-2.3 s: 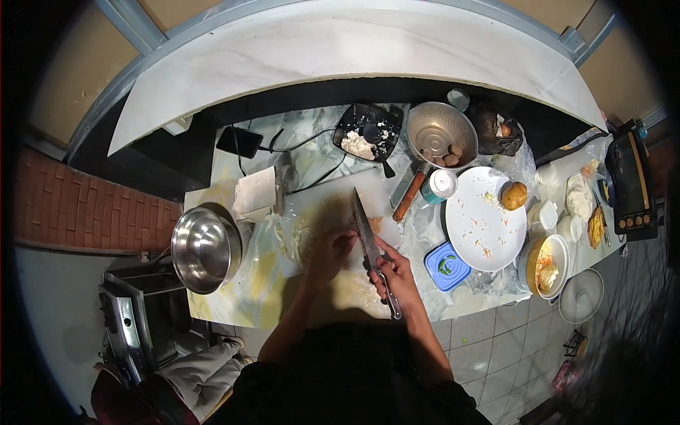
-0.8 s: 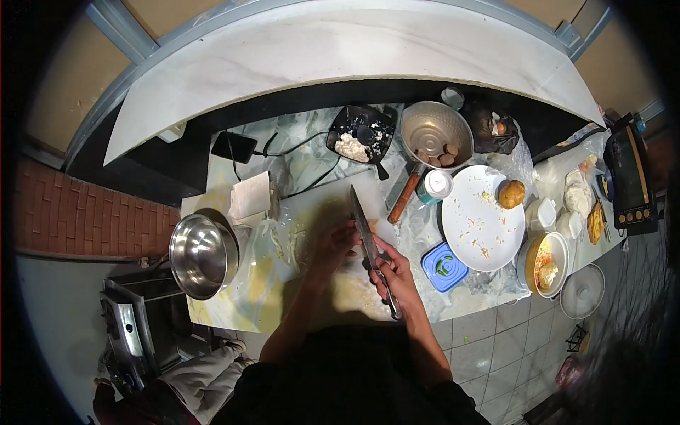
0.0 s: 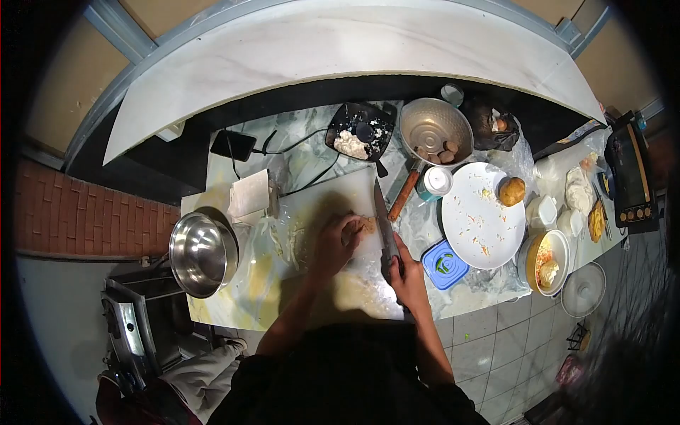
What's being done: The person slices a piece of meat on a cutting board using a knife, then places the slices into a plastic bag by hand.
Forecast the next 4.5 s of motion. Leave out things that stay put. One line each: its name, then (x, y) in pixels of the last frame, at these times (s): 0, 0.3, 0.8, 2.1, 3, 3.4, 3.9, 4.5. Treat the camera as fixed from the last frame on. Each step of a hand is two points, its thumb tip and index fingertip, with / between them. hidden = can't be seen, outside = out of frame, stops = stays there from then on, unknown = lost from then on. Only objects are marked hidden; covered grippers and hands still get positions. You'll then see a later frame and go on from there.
kitchen knife: (389, 244) (391, 240) (391, 242) (400, 241) (394, 238) (390, 231) (387, 226) (371, 217)
sliced brown meat: (365, 225) (369, 223) (375, 219) (375, 225) (364, 229) (363, 230) (357, 229) (350, 227)
left hand: (361, 234)/(359, 218) (371, 237)/(375, 226) (374, 235)/(375, 222) (375, 233)/(372, 226) (358, 211)/(356, 211) (345, 206)/(352, 209) (335, 224)/(345, 223) (341, 243)/(340, 229)
right hand: (395, 262)/(397, 234) (397, 262)/(401, 234) (399, 264)/(401, 236) (403, 265)/(410, 236) (400, 257)/(403, 236) (389, 249)/(397, 241) (387, 245)/(393, 237) (365, 234)/(371, 224)

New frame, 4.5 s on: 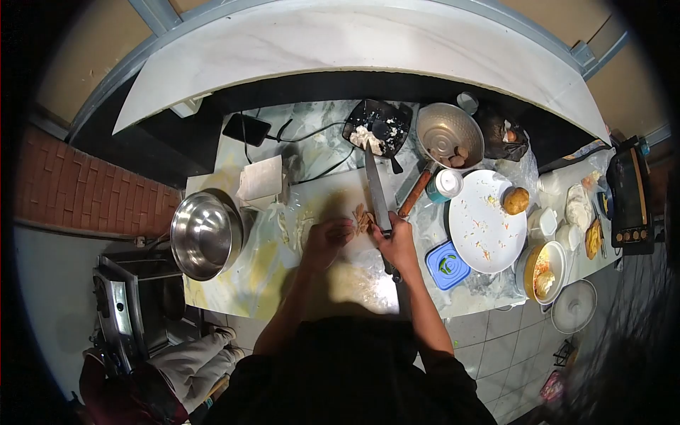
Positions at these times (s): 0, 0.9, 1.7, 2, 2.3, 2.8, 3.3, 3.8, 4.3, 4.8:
kitchen knife: (381, 212) (383, 206) (352, 235) stops
right hand: (374, 228)/(381, 219) (375, 216)/(384, 218) (359, 271)/(363, 236) (356, 270)/(358, 236) (355, 271)/(357, 236) (360, 274)/(357, 239) (363, 272)/(362, 239) (360, 274)/(359, 238) (354, 276)/(357, 240) (363, 276)/(361, 244)

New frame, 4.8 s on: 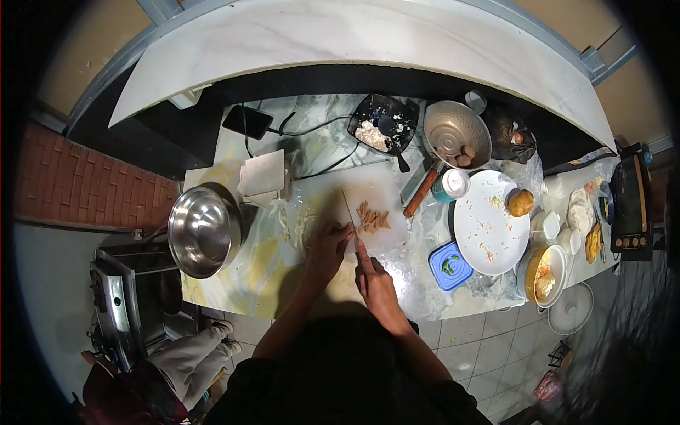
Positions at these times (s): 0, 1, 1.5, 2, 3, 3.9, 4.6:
kitchen knife: (356, 236) (360, 229) (355, 235) (359, 241) (378, 236) (396, 226) (401, 225)
left hand: (347, 235)/(350, 226) (346, 234)/(348, 223) (348, 236)/(350, 226) (348, 234)/(349, 229) (355, 233)/(355, 227) (383, 234)/(377, 204) (385, 229)/(388, 212)
right hand: (366, 275)/(365, 243) (365, 270)/(366, 237) (360, 274)/(360, 240) (369, 277)/(368, 245) (384, 259)/(387, 230) (404, 253)/(414, 230) (415, 249)/(424, 232)

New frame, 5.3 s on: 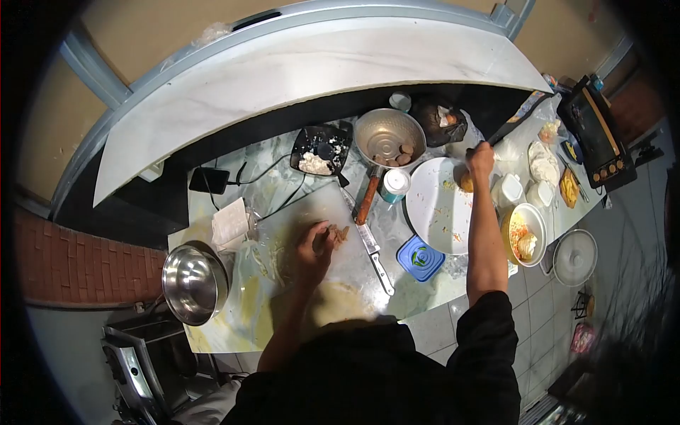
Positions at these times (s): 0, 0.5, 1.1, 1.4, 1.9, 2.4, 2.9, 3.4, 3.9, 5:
clear plastic bag: (470, 142) (530, 176) (478, 318) (435, 356) (366, 331) (299, 345) (318, 321) (311, 311) (303, 304) (290, 293)
left hand: (331, 237)/(325, 225) (355, 250)/(357, 235) (437, 284)/(425, 241) (423, 303)/(422, 303) (309, 291)/(300, 272) (299, 344)/(286, 308) (278, 309)/(272, 285) (264, 293)/(253, 268) (266, 279)/(253, 260) (286, 284)/(288, 273)
right hand: (467, 148)/(477, 150) (572, 180)/(574, 172) (517, 314)/(509, 309) (481, 347)/(474, 341) (402, 331)/(399, 307) (322, 347)/(287, 314) (326, 257)/(344, 231) (318, 241)/(325, 228) (338, 236)/(332, 225) (307, 295)/(295, 282)

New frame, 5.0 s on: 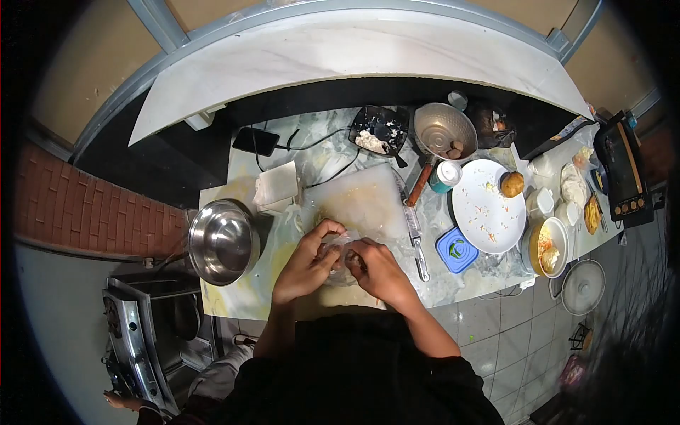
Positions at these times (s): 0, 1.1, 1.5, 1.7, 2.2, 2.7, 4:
sliced brown meat: hidden (366, 262) (379, 269) (379, 265) (373, 257) (370, 257) hidden
clear plastic bag: (342, 260) (377, 263) (384, 253) (363, 233) (361, 218) (373, 220) (379, 217)
left hand: (340, 250)/(345, 239) (357, 253)/(368, 224) (351, 241)/(360, 211) (321, 220)/(324, 215) (349, 256)/(349, 245) (345, 250)/(348, 242) (358, 237)/(359, 233)
right hand: (355, 265)/(347, 250) (400, 285)/(395, 266) (398, 307)/(396, 250) (374, 273)/(380, 242) (354, 262)/(368, 230) (377, 234)/(379, 225) (359, 244)/(359, 238)

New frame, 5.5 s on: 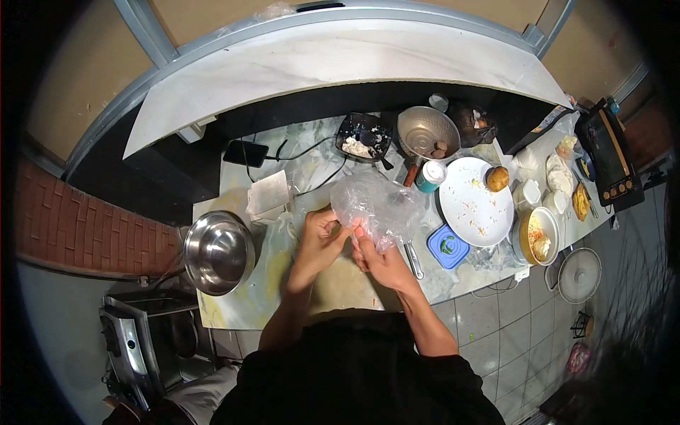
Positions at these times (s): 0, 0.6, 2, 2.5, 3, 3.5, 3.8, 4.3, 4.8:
left hand: (356, 221)/(359, 218) (361, 225)/(364, 216) (356, 220)/(360, 213) (356, 222)/(361, 211) (353, 216)/(357, 208) (349, 221)/(354, 214) (343, 221)/(350, 213) (342, 217)/(348, 211) (346, 224)/(355, 218)
right hand: (356, 232)/(355, 248) (361, 235)/(356, 237) (360, 233)/(350, 239) (362, 224)/(353, 240) (362, 232)/(347, 243) (358, 237)/(342, 233) (357, 230)/(343, 240) (354, 249)/(343, 249) (354, 245)/(361, 264)

